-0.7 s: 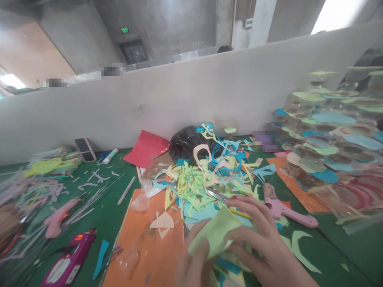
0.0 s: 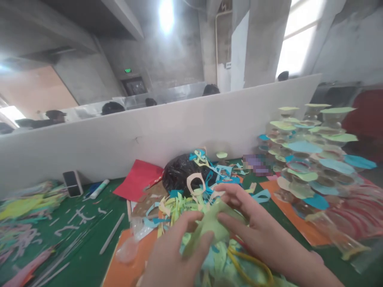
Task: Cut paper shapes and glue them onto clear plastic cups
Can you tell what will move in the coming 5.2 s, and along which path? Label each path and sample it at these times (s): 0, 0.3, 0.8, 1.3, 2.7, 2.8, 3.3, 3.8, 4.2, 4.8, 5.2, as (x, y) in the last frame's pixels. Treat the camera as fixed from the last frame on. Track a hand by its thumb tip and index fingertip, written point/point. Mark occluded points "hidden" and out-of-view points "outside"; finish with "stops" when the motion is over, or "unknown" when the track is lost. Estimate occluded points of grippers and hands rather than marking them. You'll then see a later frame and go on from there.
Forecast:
light green paper: (209, 227) (221, 207) (230, 206) (236, 209) (239, 184) (229, 178) (219, 187) (209, 199) (209, 195) (214, 189) (221, 188)
right hand: (219, 213)/(213, 197) (223, 199)/(217, 194) (226, 198)/(219, 195) (231, 205)/(231, 206) (319, 154)/(263, 160) (281, 165)/(246, 158) (234, 200)/(221, 199) (229, 210)/(215, 219) (225, 203)/(215, 204) (225, 194)/(219, 201) (225, 196)/(224, 188)

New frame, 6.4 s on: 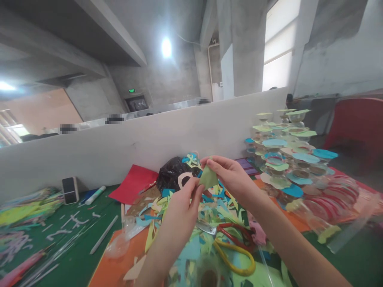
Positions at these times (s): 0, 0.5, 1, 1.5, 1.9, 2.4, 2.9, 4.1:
light green paper: (208, 177) (203, 176) (203, 172) (201, 173) (199, 173) (202, 184) (192, 175) (176, 162)
red and yellow scissors: (218, 234) (218, 234) (218, 234) (218, 234) (218, 234) (218, 234) (218, 232) (220, 212)
left hand: (204, 185)/(207, 195) (198, 187)/(207, 185) (204, 185)/(204, 192) (206, 187)/(206, 189) (200, 184)/(202, 188) (199, 192)/(198, 205) (192, 185)/(191, 189) (174, 172)/(174, 183)
right hand: (206, 160)/(201, 167) (204, 166)/(198, 167) (197, 181)/(201, 184) (205, 183)/(211, 193) (205, 176)/(211, 192) (202, 168)/(202, 182) (232, 228)/(232, 223) (225, 222)/(228, 216)

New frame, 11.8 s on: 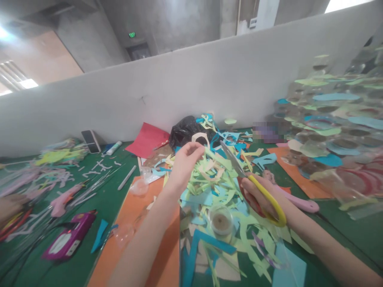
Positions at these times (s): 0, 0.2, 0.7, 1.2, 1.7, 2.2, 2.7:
light green paper: hidden hidden hidden (209, 134) (215, 158) (242, 182) (220, 174)
red and yellow scissors: hidden (263, 165) (309, 154) (258, 164) (235, 184) (245, 216) (245, 216)
left hand: (203, 149)/(202, 149) (207, 154)/(209, 145) (258, 173)/(256, 170) (210, 139)/(211, 141) (213, 169)/(204, 176) (230, 179)/(218, 184) (213, 164)/(214, 168)

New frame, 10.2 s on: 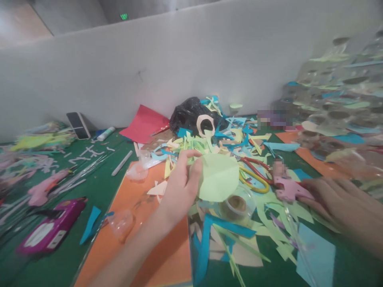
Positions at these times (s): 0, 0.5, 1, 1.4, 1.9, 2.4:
light green paper: (218, 177) (248, 197) (239, 196) (241, 197) (232, 199) (230, 198)
left hand: (200, 159)/(201, 159) (232, 166)/(225, 174) (222, 170)/(218, 175) (220, 172)/(218, 176) (204, 159)/(202, 163) (203, 158)/(201, 163)

